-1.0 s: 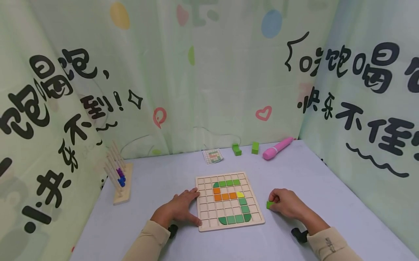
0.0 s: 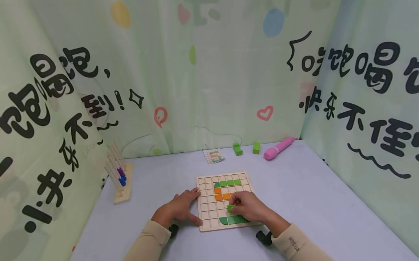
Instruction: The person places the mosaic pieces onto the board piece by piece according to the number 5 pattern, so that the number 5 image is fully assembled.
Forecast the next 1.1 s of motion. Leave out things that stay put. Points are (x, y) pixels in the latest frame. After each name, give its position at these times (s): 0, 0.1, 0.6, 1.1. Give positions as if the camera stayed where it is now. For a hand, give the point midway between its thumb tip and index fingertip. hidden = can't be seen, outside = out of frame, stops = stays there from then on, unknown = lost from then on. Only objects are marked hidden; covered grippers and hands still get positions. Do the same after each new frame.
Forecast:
small green square mosaic piece: (230, 209) (227, 210) (222, 212) (221, 213)
right hand: (236, 207) (233, 208) (227, 210) (226, 210)

